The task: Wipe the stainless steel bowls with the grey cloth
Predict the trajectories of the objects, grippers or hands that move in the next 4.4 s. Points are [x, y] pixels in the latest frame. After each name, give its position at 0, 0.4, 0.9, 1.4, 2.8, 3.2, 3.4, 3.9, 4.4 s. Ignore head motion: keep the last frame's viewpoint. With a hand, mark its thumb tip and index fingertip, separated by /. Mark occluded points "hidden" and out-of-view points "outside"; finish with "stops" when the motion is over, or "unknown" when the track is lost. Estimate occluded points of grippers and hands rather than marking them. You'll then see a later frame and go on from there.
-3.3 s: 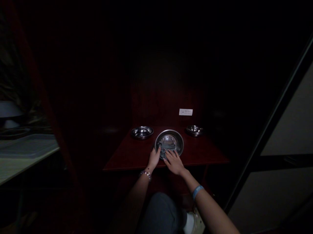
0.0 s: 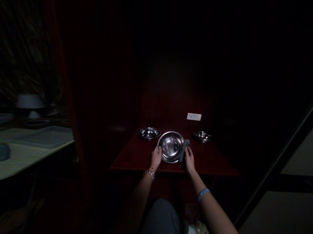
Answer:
large stainless steel bowl: [171, 147] [170, 148] [174, 145] [176, 143] [175, 143] [176, 143] [174, 144] [176, 143] [177, 144]
left hand: [161, 147]/[163, 147] [159, 145]/[159, 141] [165, 146]/[165, 142] [173, 155]/[173, 153] [170, 154]/[171, 153] [166, 149]/[168, 149] [162, 145]/[164, 143] [175, 159]/[173, 151] [172, 153]/[170, 150]
right hand: [187, 149]/[186, 146] [177, 152]/[178, 153] [182, 150]/[181, 152] [182, 150]/[181, 151] [178, 151]/[177, 147] [179, 150]/[179, 149] [179, 150]/[179, 149] stops

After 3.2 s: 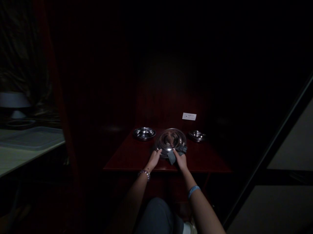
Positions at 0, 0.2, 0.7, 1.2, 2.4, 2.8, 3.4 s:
left hand: [162, 149]/[164, 149] [158, 145]/[159, 143] [170, 158]/[169, 151] [167, 153]/[166, 149] [168, 153]/[168, 154] [159, 146]/[163, 145] [167, 154]/[167, 149]

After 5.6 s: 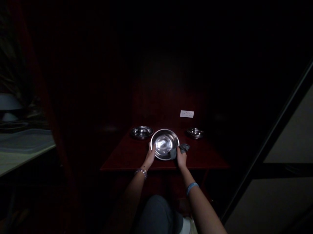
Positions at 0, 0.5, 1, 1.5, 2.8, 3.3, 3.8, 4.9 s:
large stainless steel bowl: [164, 144] [164, 146] [165, 147] [166, 147] [169, 151] stops
grey cloth: [180, 150] [183, 149] [184, 148] [161, 149] [160, 145] [167, 159] [165, 143] [167, 159]
left hand: [154, 144]/[153, 141] [154, 143]/[153, 142] [153, 144]/[155, 142] [153, 144]/[156, 144] [156, 143]/[160, 144] [154, 144]/[159, 145] stops
right hand: [178, 147]/[175, 149] [179, 147]/[177, 149] [176, 148]/[184, 143] [162, 159]/[162, 145] [159, 147]/[158, 145] [169, 161]/[168, 158] [163, 150]/[156, 148] [165, 161]/[163, 158]

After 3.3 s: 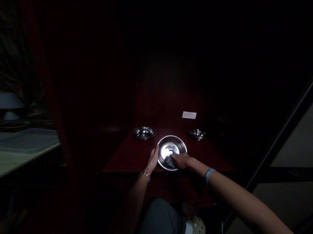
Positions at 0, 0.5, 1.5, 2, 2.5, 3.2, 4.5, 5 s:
grey cloth: [171, 161] [168, 144] [170, 161] [170, 157] [169, 153] [167, 154] [165, 161] [177, 161]
right hand: [173, 163]/[171, 160] [166, 151]/[160, 149] [169, 162]/[166, 160] unknown

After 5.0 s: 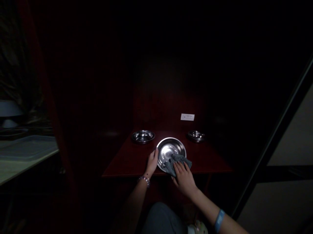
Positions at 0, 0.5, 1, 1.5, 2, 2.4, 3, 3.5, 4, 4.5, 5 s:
grey cloth: [176, 164] [169, 166] [170, 164] [169, 163] [180, 159] [177, 162] [170, 163] [173, 163] [178, 148] [177, 149] [170, 166]
left hand: [158, 149]/[162, 150] [158, 148]/[162, 149] [164, 152]/[163, 147] [161, 151]/[161, 149] [161, 152]/[161, 149] [163, 152]/[163, 147] [163, 152]/[163, 150] [163, 151]/[163, 148] [162, 149]/[162, 149] stops
right hand: [173, 177]/[172, 164] [166, 181]/[165, 166] [166, 179]/[166, 163] [164, 179]/[164, 162] [178, 172]/[175, 159] [170, 179]/[172, 162] [157, 177]/[165, 161] [169, 175]/[168, 164] [174, 159]/[173, 149] [175, 159]/[172, 149] [164, 182]/[164, 165]

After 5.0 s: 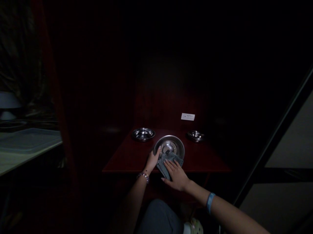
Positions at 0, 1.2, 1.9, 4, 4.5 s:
large stainless steel bowl: [169, 151] [170, 145] [166, 158] [166, 156] [161, 159]
grey cloth: [169, 164] [186, 148] [182, 153] [162, 162] [173, 147]
right hand: [163, 179]/[163, 163] [181, 148]/[177, 147] [179, 153]/[176, 153] [154, 172]/[156, 159] [165, 151]/[166, 142]

